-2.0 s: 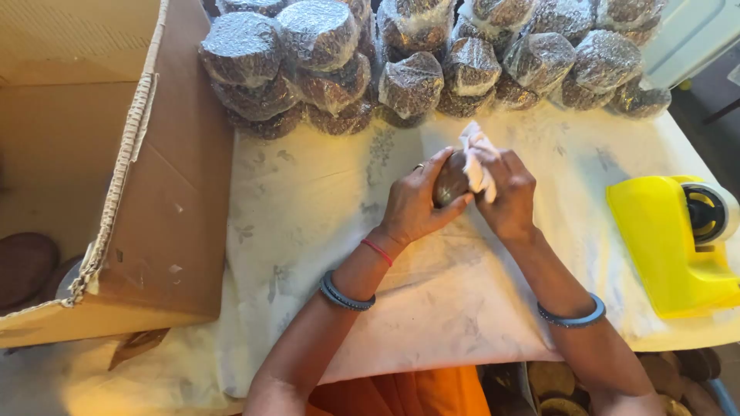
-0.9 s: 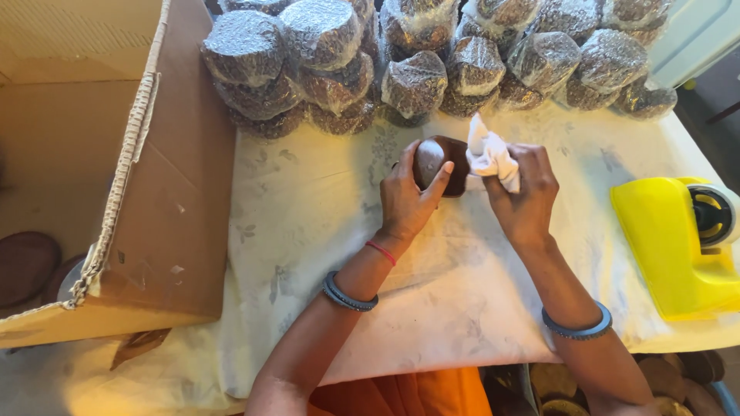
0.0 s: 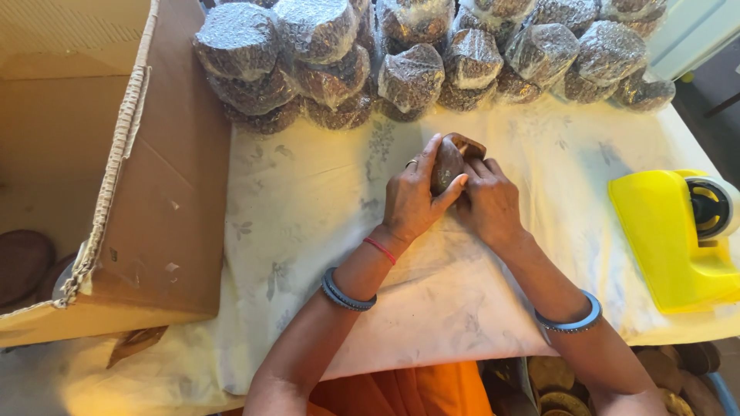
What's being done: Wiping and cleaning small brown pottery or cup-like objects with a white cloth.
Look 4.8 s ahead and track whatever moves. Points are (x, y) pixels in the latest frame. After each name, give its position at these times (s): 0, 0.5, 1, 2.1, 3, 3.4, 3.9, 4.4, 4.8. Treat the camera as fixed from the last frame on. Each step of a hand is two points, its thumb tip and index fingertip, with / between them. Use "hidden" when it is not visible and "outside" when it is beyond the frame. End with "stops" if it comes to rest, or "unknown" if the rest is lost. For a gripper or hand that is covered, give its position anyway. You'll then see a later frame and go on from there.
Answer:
small brown wooden bowl: (456, 164) (425, 160) (435, 168) (454, 168) (429, 161) (451, 152) (459, 188) (449, 171) (461, 171)
white cloth: (478, 165) (472, 172) (484, 151) hidden (467, 173) (434, 191) (506, 189) (461, 174) (483, 182)
left hand: (465, 178)/(435, 132) (419, 143)/(406, 132) (406, 144)/(417, 140) (464, 180)/(448, 136) (398, 146)/(413, 145) (418, 157)/(416, 146) (452, 164)/(465, 170) (434, 149)/(456, 159) (455, 163)/(467, 163)
right hand: (458, 195)/(458, 167) (484, 186)/(481, 161) (491, 154)/(479, 142) (459, 206)/(448, 197) (465, 175)/(469, 146) (436, 211)/(434, 164) (496, 159)/(491, 158) (461, 191)/(456, 157) (495, 153)/(495, 144)

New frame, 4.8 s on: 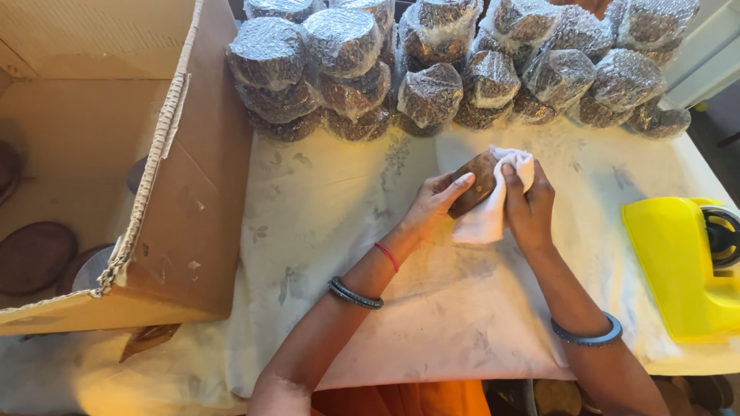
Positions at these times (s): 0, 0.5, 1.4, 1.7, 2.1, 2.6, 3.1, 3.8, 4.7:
small brown wooden bowl: (473, 185) (473, 182) (475, 191) (494, 187) (480, 169) (473, 181) (464, 175) (461, 180) (465, 206)
white cloth: (495, 196) (487, 201) (496, 201) (515, 203) (521, 208) (494, 212) (464, 206) (471, 205) (490, 206)
left hand: (468, 176)/(479, 177) (464, 177)/(480, 183) (489, 225)/(490, 204) (494, 233)/(502, 204) (473, 214)/(470, 203) (463, 218)/(476, 195) (438, 176)/(435, 157) (434, 180)/(457, 175) (470, 202)/(455, 151)
right hand: (508, 168)/(508, 159) (498, 170)/(498, 151) (506, 171)/(500, 162) (510, 173)/(489, 169) (492, 182)/(481, 182) (474, 203)/(478, 184) (466, 195)/(466, 189) (504, 187)/(513, 181) (467, 212)/(468, 184)

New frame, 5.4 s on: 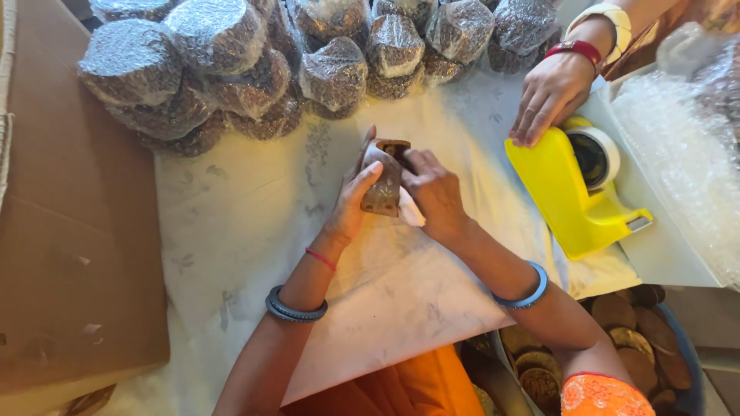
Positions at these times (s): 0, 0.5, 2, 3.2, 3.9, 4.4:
small brown wooden bowl: (385, 177) (387, 181) (377, 166) (389, 188) (383, 160) (391, 170)
white cloth: (410, 208) (421, 191) (460, 141) (410, 164) (421, 158) hidden
left hand: (375, 164)/(373, 128) (379, 166)/(373, 128) (343, 148)/(366, 126) (385, 168)/(389, 139) (355, 143)/(389, 146) (386, 164)/(404, 137)
right hand: (395, 195)/(391, 168) (390, 181)/(389, 156) (445, 145)/(451, 127) (418, 161)/(415, 123) (445, 148)/(448, 128) (417, 182)/(400, 160)

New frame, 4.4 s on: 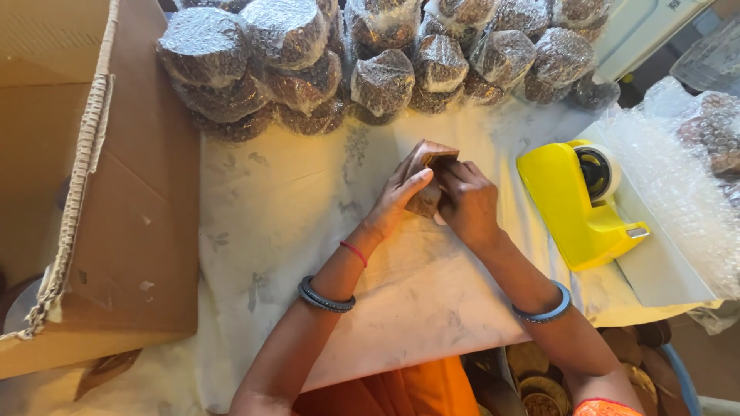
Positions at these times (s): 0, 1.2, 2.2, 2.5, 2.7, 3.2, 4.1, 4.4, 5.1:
small brown wooden bowl: (428, 177) (423, 179) (423, 173) (424, 177) (428, 177) (408, 168) (424, 172) stops
white cloth: hidden (452, 171) (419, 190) (430, 191) (423, 200) (443, 185) (420, 202) (429, 189) hidden
left hand: (427, 170)/(442, 149) (412, 168)/(428, 165) (405, 153)/(421, 141) (416, 164)/(421, 137) (424, 170)/(421, 134) (397, 156)/(400, 126) (406, 157)/(425, 145) (408, 157)/(425, 148) (413, 160)/(420, 136)
right hand: (448, 193)/(435, 169) (446, 168)/(454, 142) (429, 197)/(430, 164) (440, 196)/(433, 172) (433, 197)/(438, 175) (442, 188)/(433, 179) (422, 203)/(421, 173) (435, 192)/(434, 164) (428, 187)/(433, 166)

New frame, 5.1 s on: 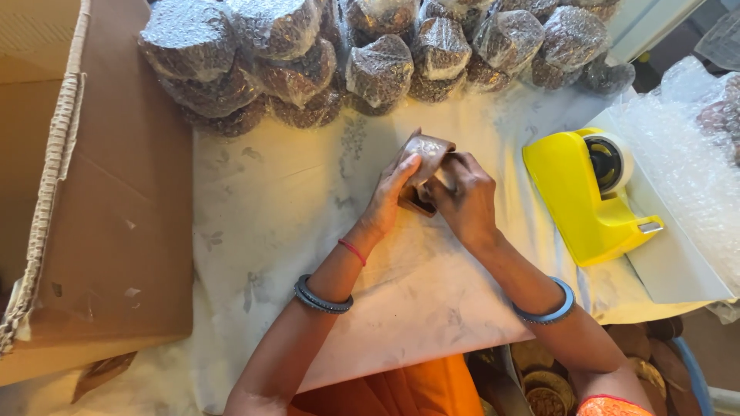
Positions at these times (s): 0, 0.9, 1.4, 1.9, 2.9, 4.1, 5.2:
small brown wooden bowl: (424, 170) (419, 173) (392, 146) (396, 159) (425, 162) (425, 156) (422, 156)
white cloth: hidden (414, 193) (420, 187) (431, 154) (458, 142) (491, 129) (457, 148)
left hand: (412, 154)/(420, 128) (410, 157)/(416, 134) (383, 146)/(390, 119) (372, 143)/(394, 137) (441, 188)/(422, 146) (428, 182)/(405, 150) outside
right hand: (429, 182)/(433, 159) (428, 184)/(431, 168) (445, 186)/(432, 178) (467, 160)/(465, 144) (460, 164)/(464, 139) (500, 137)/(505, 110) (461, 163)/(463, 132)

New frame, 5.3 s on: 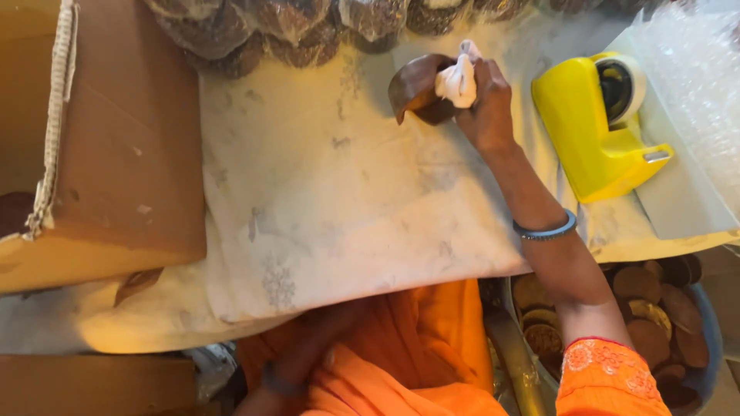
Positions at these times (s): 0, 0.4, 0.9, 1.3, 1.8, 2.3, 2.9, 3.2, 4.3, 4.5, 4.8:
small brown wooden bowl: (421, 90) (416, 92) (417, 88) (409, 115) (408, 123) (389, 68) (420, 115) (406, 98) (413, 135) (434, 147) (444, 145)
white cloth: (459, 79) (451, 79) (453, 74) (443, 98) (448, 127) (475, 86) (459, 75) (424, 119) (417, 122) (432, 95) (435, 95)
left hand: outside/(438, 404) (393, 352)/(400, 329) (361, 408)/(364, 375) (378, 201)/(406, 203) (370, 132)/(403, 135) (370, 92)/(373, 75) (417, 147)/(413, 141) (414, 150)/(417, 138) (422, 175)/(424, 164) (421, 177)/(432, 168) (424, 187)/(431, 174)
right hand: (461, 99)/(462, 60) (454, 95)/(457, 54) (456, 93)/(461, 45) (446, 114)/(435, 80) (436, 131)/(440, 107) (447, 103)/(467, 73) (441, 97)/(440, 80) (413, 134)/(423, 94) (419, 137)/(434, 93) (430, 111)/(432, 84) (437, 98)/(427, 102)

